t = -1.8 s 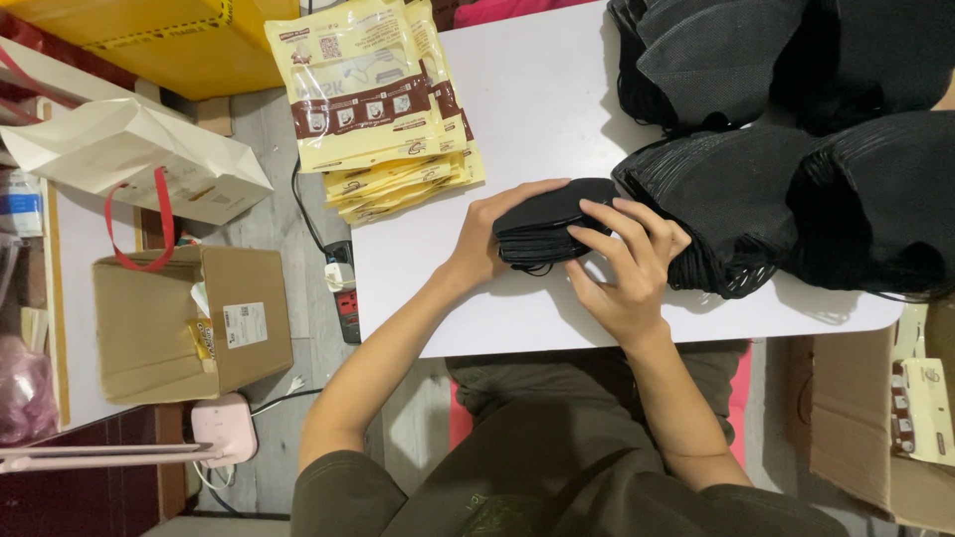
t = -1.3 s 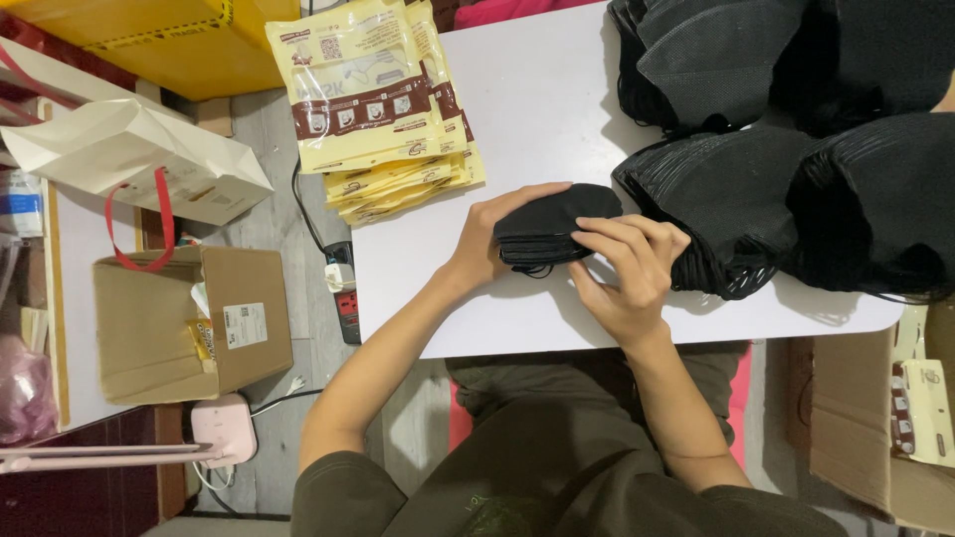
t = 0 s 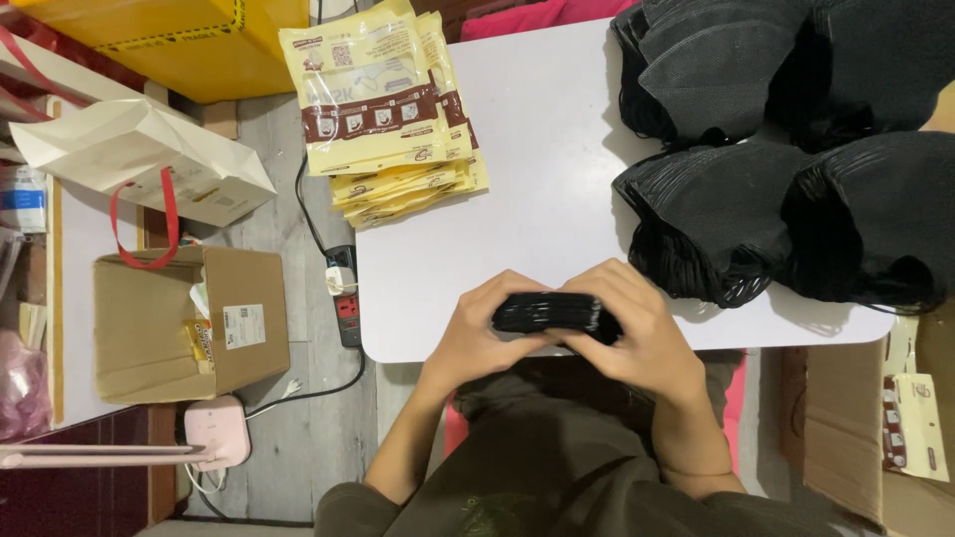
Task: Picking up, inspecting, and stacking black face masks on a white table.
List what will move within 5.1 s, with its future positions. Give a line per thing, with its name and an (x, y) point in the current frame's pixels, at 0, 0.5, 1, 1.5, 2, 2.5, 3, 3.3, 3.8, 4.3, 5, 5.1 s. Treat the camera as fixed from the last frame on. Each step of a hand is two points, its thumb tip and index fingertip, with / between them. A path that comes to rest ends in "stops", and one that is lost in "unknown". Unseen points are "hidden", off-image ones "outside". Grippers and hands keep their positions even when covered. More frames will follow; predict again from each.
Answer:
stack of black face masks: (555, 315) (542, 289) (546, 284) (547, 278) (545, 278) (548, 280) (550, 277) (546, 286) stops
left hand: (557, 337)/(546, 296) (549, 307)/(533, 268) (556, 298)/(539, 266) (558, 291)/(537, 263) (551, 292)/(532, 262) (554, 294)/(537, 265) (559, 294)/(541, 263) (560, 301)/(535, 274) stops
right hand: (553, 325)/(557, 300) (541, 307)/(550, 237) (540, 309)/(562, 228) (539, 301)/(565, 222) (542, 302)/(560, 230) (552, 298)/(559, 234) (537, 299)/(571, 224) (545, 303)/(553, 240) (550, 313)/(552, 251) (552, 309)/(552, 258) stops

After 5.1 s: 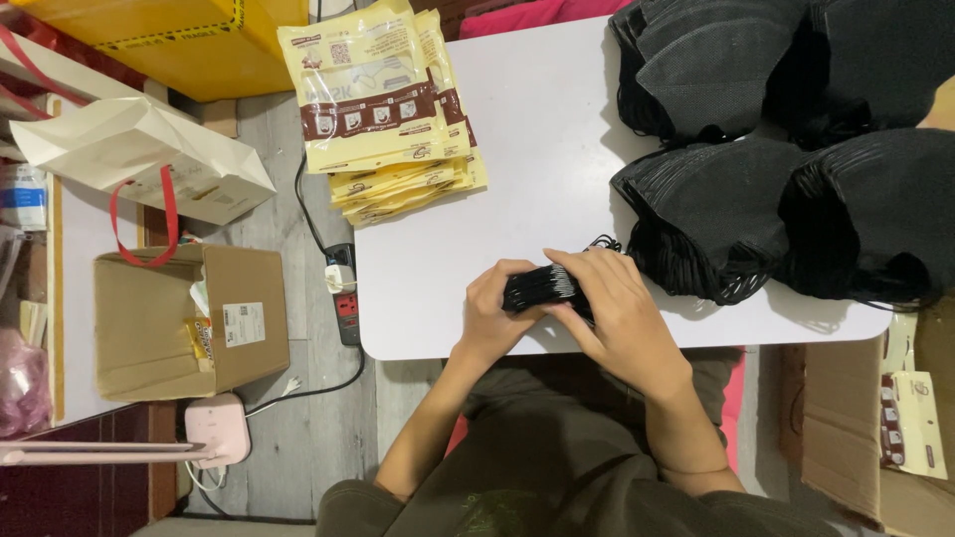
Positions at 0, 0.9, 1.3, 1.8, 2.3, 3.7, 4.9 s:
stack of black face masks: (546, 289) (548, 287) (549, 286) (549, 289) (549, 288) (556, 317) (552, 299)
left hand: (559, 305)/(533, 276) (564, 302)/(536, 273) (565, 302)/(537, 273) (567, 301)/(539, 274) (565, 298)/(537, 274) (549, 348)/(545, 301) (556, 308)/(543, 283)
right hand: (549, 303)/(547, 255) (549, 304)/(551, 261) (550, 304)/(554, 261) (549, 303)/(553, 268) (550, 303)/(554, 265) (546, 330)/(565, 306) (550, 324)/(568, 300)

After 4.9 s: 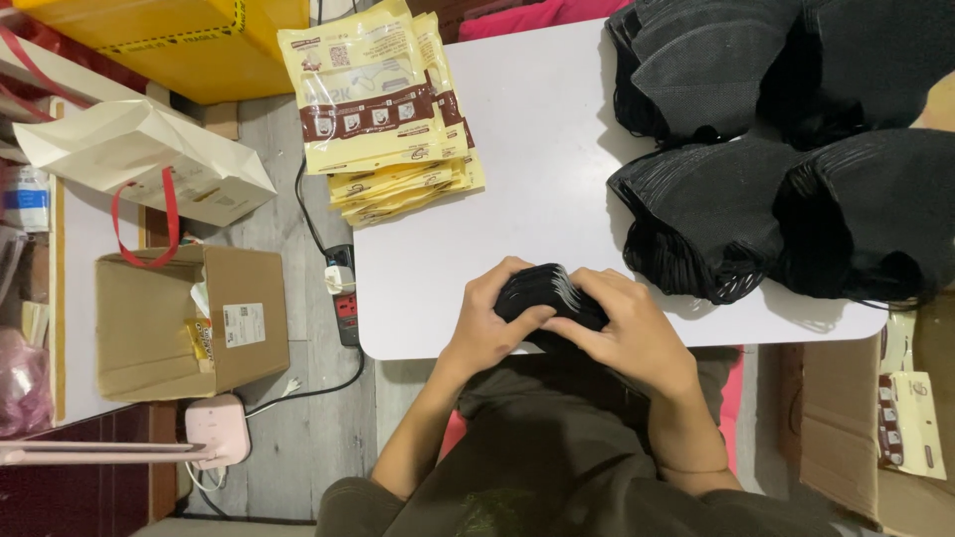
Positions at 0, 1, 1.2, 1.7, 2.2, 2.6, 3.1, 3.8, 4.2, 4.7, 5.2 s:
stack of black face masks: (551, 298) (561, 300) (562, 308) (558, 305) (557, 300) (554, 304) (552, 309) (545, 287) (556, 269) (573, 259) (574, 260)
left hand: (555, 307)/(541, 282) (563, 320)/(546, 285) (566, 330)/(550, 291) (563, 317)/(543, 292) (555, 330)/(539, 285) (554, 316)/(544, 283) (561, 325)/(547, 289) (515, 278)/(513, 262) (467, 259)/(495, 211) (364, 172)/(370, 143) (347, 176)/(369, 149)
right hand: (549, 323)/(566, 299) (566, 309)/(573, 278) (563, 321)/(569, 292) (555, 321)/(563, 272) (562, 312)/(563, 283) (554, 317)/(557, 288) (554, 328)/(559, 304) (533, 303)/(550, 282) (546, 283)/(570, 273) (559, 274)/(574, 268) (561, 271)/(572, 267)

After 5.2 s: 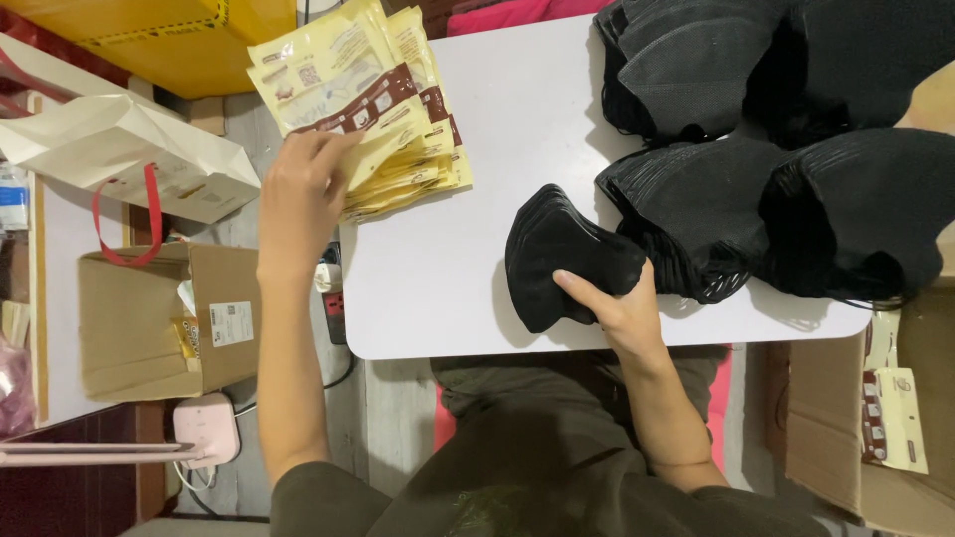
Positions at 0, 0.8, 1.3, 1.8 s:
stack of black face masks: (569, 258) (541, 302) (536, 301) (552, 295)
yellow mask packaging bag: (340, 95) (460, 172) (444, 178) (467, 206)
left hand: (337, 172)/(359, 145) (477, 269)/(495, 251) (454, 255)/(467, 240) (520, 336)/(494, 294)
right hand: (555, 269)/(566, 265) (533, 325)/(530, 252) (525, 310)/(518, 258) (534, 285)/(544, 240)

